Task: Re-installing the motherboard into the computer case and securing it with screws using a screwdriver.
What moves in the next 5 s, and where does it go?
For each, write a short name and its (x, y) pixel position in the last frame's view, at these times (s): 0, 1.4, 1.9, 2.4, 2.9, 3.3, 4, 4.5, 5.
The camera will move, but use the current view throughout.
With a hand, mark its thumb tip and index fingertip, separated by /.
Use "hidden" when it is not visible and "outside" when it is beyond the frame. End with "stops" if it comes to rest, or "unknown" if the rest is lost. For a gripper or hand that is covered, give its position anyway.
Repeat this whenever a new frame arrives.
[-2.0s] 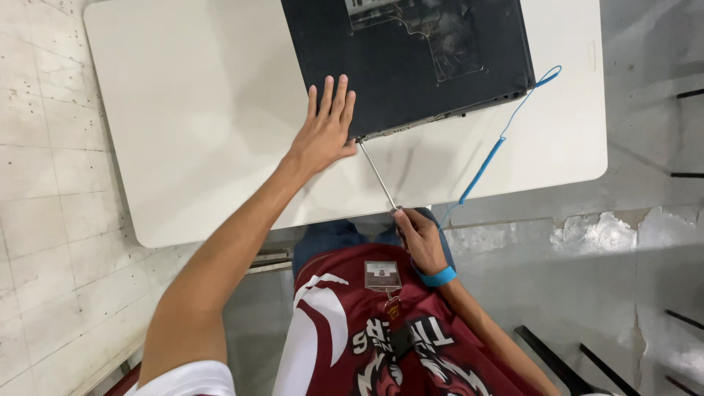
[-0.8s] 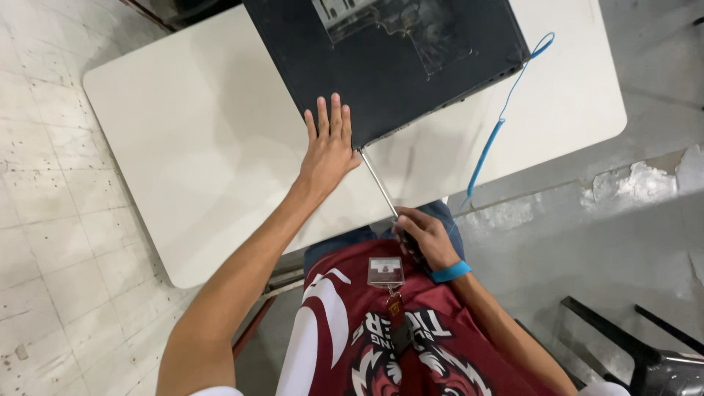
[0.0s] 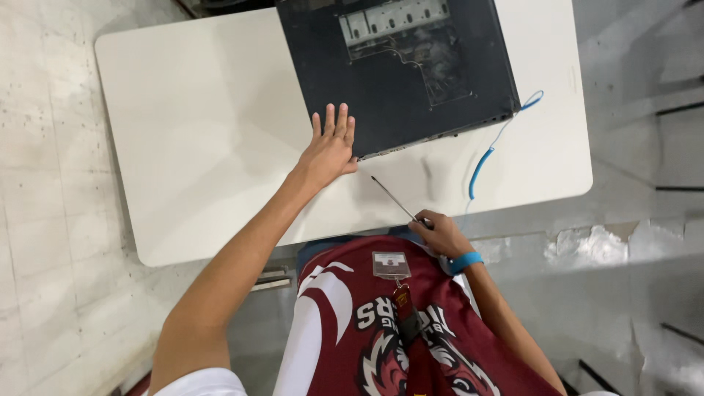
long screwdriver with dark handle: (407, 210) (409, 190) stops
black case side panel with window: (396, 64) (396, 64) (396, 64) (399, 66) (395, 77) (398, 74) (359, 58) (190, 120) (223, 105)
left hand: (359, 164)/(358, 120) (372, 215)/(376, 228) (339, 218)/(348, 216) (283, 187)/(299, 188) (347, 160)/(356, 170) (343, 161)/(344, 185) (307, 140)/(299, 137) (151, 217)/(202, 223) (284, 206)/(288, 192)
right hand: (412, 228)/(415, 233) (486, 133)/(484, 132) (437, 148)/(427, 96) (428, 150)/(420, 108) (423, 160)/(414, 133) (430, 156)/(425, 129) (458, 119)/(441, 82) (393, 135)/(352, 117) (327, 163)/(350, 151)

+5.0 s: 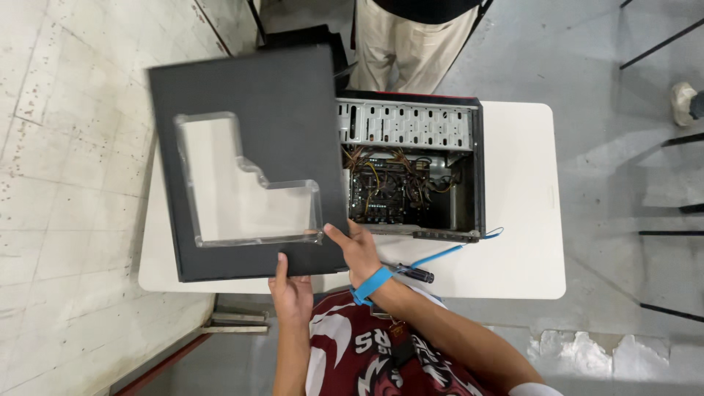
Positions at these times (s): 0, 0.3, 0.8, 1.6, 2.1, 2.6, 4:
black case side panel with window: (253, 168) (239, 202) (217, 207) (246, 182) stops
left hand: (283, 261)/(288, 248) (252, 269)/(261, 264) (223, 249)/(226, 260) (252, 251)/(262, 255) (274, 235)/(271, 245) (280, 233)/(279, 233) (308, 243)/(308, 240)
right hand: (327, 233)/(349, 223) (300, 242)/(297, 230) (396, 279)/(402, 282) (404, 286)/(413, 270) (405, 284)/(412, 272) (404, 283)/(413, 272) (404, 298)/(411, 294)

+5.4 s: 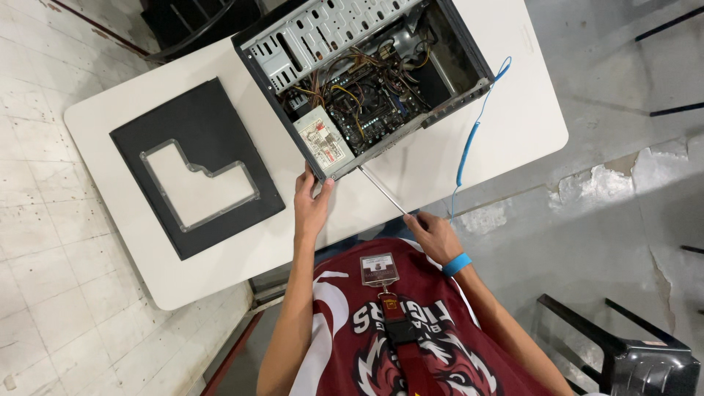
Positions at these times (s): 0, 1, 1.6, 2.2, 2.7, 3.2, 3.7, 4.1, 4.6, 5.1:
right hand: (408, 221)/(416, 241) (405, 220)/(404, 241) (404, 223)/(403, 244) (405, 223)/(404, 242) (402, 218)/(400, 229) (399, 224)/(400, 232) (398, 225)/(396, 241) stops

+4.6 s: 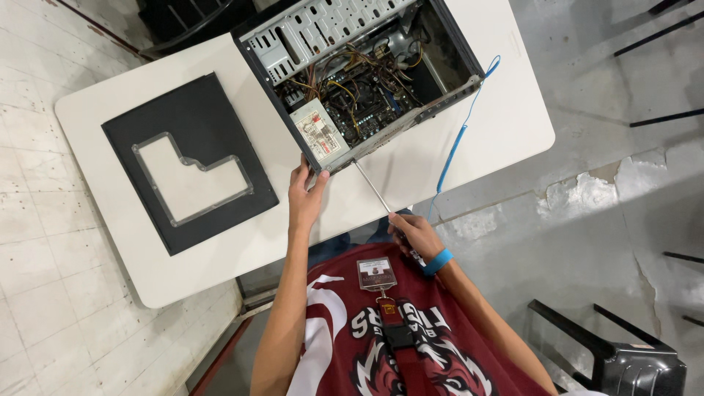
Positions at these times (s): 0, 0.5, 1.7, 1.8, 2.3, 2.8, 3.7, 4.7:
left hand: (326, 176)/(303, 158) (327, 175)/(303, 158) (327, 176)/(304, 159) (327, 176)/(304, 159) (327, 175)/(304, 157) (327, 174)/(303, 157) (382, 305)/(399, 296) (381, 314)/(390, 288)

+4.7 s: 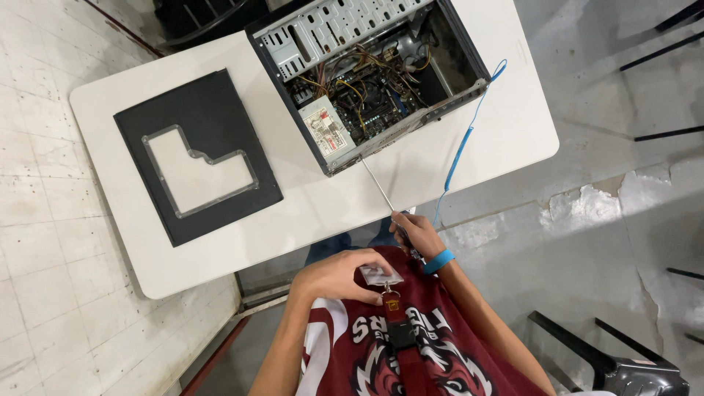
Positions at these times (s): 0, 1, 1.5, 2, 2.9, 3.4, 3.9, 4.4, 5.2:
left hand: (382, 308)/(391, 283) (391, 206)/(393, 205) (392, 202)/(397, 205) (344, 171)/(345, 162) (387, 202)/(379, 202) (390, 194)/(395, 194) (383, 183)/(396, 188) (380, 179)/(392, 183) (372, 174)/(382, 173)
right hand: (393, 217)/(391, 237) (391, 218)/(391, 239) (393, 220)/(404, 230) (392, 220)/(386, 235) (390, 239)/(403, 220) (393, 238)/(408, 232) (398, 228)/(394, 224) (396, 234)/(398, 238) (393, 240)/(404, 230)

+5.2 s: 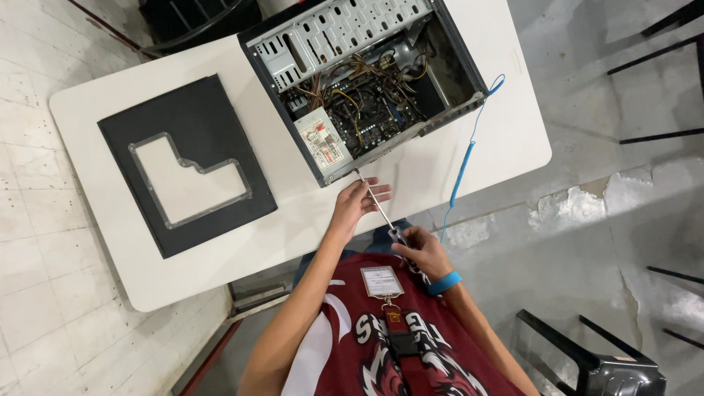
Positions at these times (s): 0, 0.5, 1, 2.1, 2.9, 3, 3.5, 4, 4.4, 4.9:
long screwdriver with dark handle: (387, 219) (393, 219) (393, 228) (375, 227) (375, 227) (375, 227) (375, 228) (373, 230) (377, 225) (386, 214)
black computer case: (361, 75) (361, 75) (361, 75) (361, 75) (361, 75) (361, 75) (361, 75) (361, 75) (366, 75) (379, 60)
left hand: (370, 186)/(379, 185) (362, 180)/(366, 175) (315, 214)/(311, 206) (349, 207)/(353, 206) (349, 207)/(355, 208) (349, 208)/(355, 208) (349, 207)/(354, 207) (318, 203)/(325, 205) (330, 171)/(316, 162) (344, 155)/(327, 147)
right hand: (390, 251)/(400, 240) (393, 254)/(404, 240) (402, 261)/(410, 247) (380, 250)/(387, 238) (385, 251)/(389, 243) (386, 251)/(389, 243) (383, 252)/(386, 244) (383, 253)/(381, 251) (384, 247)/(382, 248) (394, 236)/(403, 233)

